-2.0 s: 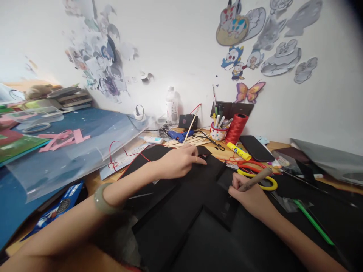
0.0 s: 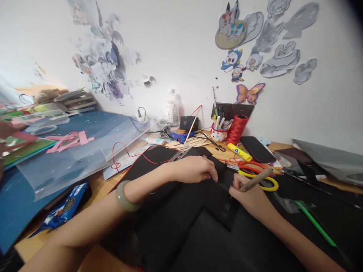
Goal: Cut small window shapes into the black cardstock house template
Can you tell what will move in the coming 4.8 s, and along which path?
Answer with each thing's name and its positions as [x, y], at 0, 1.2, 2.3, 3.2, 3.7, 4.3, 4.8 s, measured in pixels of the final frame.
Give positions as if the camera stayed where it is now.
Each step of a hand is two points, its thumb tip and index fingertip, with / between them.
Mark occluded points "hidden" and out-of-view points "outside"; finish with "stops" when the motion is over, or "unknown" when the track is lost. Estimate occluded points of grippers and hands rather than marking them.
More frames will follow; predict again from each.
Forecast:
left hand: [208, 176]/[218, 183] [197, 164]/[209, 166] [150, 218]/[167, 231] [183, 164]/[186, 165] [222, 191]/[227, 196] [217, 189]/[225, 196] [218, 190]/[226, 197]

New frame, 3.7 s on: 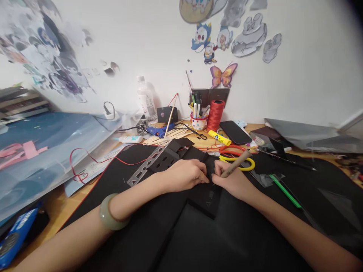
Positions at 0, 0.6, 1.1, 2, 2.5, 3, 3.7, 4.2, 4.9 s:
craft knife with tan handle: [234, 165] [236, 169] [235, 166] [241, 171] [248, 164] [255, 164] [287, 157] [267, 163] [239, 172]
clear stencil ruler: [149, 162] [149, 162] [149, 162] [149, 162] [149, 162] [149, 162] [149, 162] [149, 162] [138, 151]
left hand: [205, 181]/[210, 184] [199, 180]/[208, 185] [201, 180]/[209, 186] [202, 183]/[210, 184] [211, 188]/[212, 184] [215, 187]/[209, 187] [165, 155]/[167, 156] [175, 193]/[180, 181] [145, 138]/[146, 137]
right hand: [214, 176]/[223, 176] [217, 178]/[223, 177] [216, 177]/[224, 176] [219, 178]/[225, 181] [221, 173]/[229, 177] [223, 165]/[233, 172] [274, 156]/[283, 154] unknown

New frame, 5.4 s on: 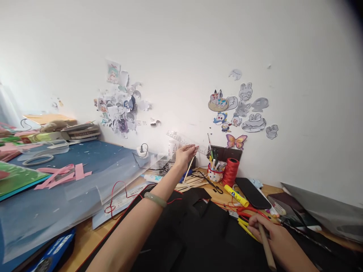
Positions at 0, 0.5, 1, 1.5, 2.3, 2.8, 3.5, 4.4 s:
craft knife with tan handle: [266, 245] [265, 241] [265, 244] [267, 190] [247, 188] [266, 209] [261, 218] [280, 257]
clear stencil ruler: [184, 163] [203, 134] [236, 141] [222, 153] [215, 156] [185, 158] [176, 198] [179, 198]
right hand: [250, 225]/[252, 231] [249, 224]/[251, 230] [251, 225]/[251, 228] [257, 200]/[265, 220] [241, 193]/[258, 214] [243, 210]/[240, 216] [236, 217]/[242, 230] [251, 259]/[258, 260]

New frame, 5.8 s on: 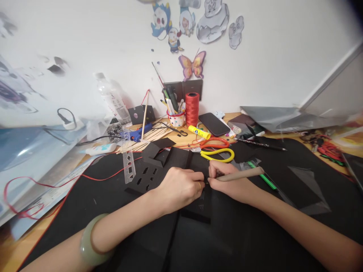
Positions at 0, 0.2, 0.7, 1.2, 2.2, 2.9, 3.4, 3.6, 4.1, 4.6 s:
craft knife with tan handle: [237, 175] [237, 175] [238, 171] [221, 184] [264, 146] [308, 199] [238, 188] [220, 172] [215, 171] [217, 168]
black cardstock house template: [172, 189] [172, 189] [172, 189] [172, 189] [188, 123] [189, 191] [179, 185] [177, 180] stops
left hand: [203, 185]/[201, 189] [202, 189]/[201, 193] [101, 154]/[103, 169] [105, 153]/[115, 149] [160, 128]/[163, 126] [180, 247]/[189, 234] [196, 263]/[201, 237] [202, 252]/[205, 224] [198, 236]/[196, 219] [195, 232]/[196, 218]
right hand: [212, 180]/[217, 180] [213, 181]/[217, 180] [211, 173]/[217, 177] [205, 175]/[206, 168] [241, 129]/[249, 126] [242, 185]/[238, 194] [200, 201]/[210, 198] [192, 181]/[203, 186] [190, 182]/[198, 183] [190, 178]/[198, 179]

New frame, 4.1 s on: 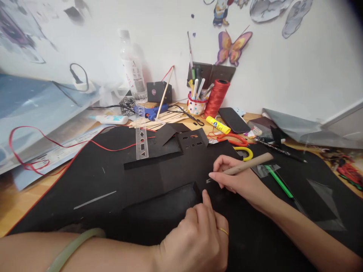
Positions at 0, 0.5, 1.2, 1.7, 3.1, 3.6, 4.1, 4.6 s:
craft knife with tan handle: [243, 167] [250, 164] [247, 173] [244, 171] [245, 174] [247, 174] [246, 174] [245, 165]
right hand: [210, 173]/[218, 175] [213, 169]/[222, 172] [210, 176]/[222, 181] [206, 174]/[218, 181] [206, 173]/[218, 182] [207, 174]/[220, 184] [208, 175]/[221, 184] [209, 170]/[224, 180]

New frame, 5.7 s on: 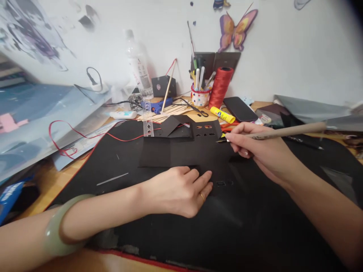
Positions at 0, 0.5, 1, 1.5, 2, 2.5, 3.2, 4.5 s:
craft knife with tan handle: [273, 134] [257, 153] [244, 155] [240, 158] [239, 156] [241, 157] [244, 157] outside
black cardstock house template: [199, 155] [201, 148] [198, 146] [198, 146] [198, 146] [198, 146] [198, 146] [211, 147]
left hand: [204, 194]/[213, 185] [190, 182]/[196, 177] [189, 175]/[203, 175] [190, 176]/[202, 175] [190, 176]/[203, 175] [193, 176]/[203, 174] [194, 176]/[202, 174] [200, 157]/[193, 155]
right hand: [227, 134]/[234, 142] [213, 163]/[223, 163] [212, 164]/[222, 165] [208, 165]/[217, 167] [208, 164]/[218, 166] [210, 165]/[219, 166] [213, 166]/[221, 167] [272, 117]/[300, 134]

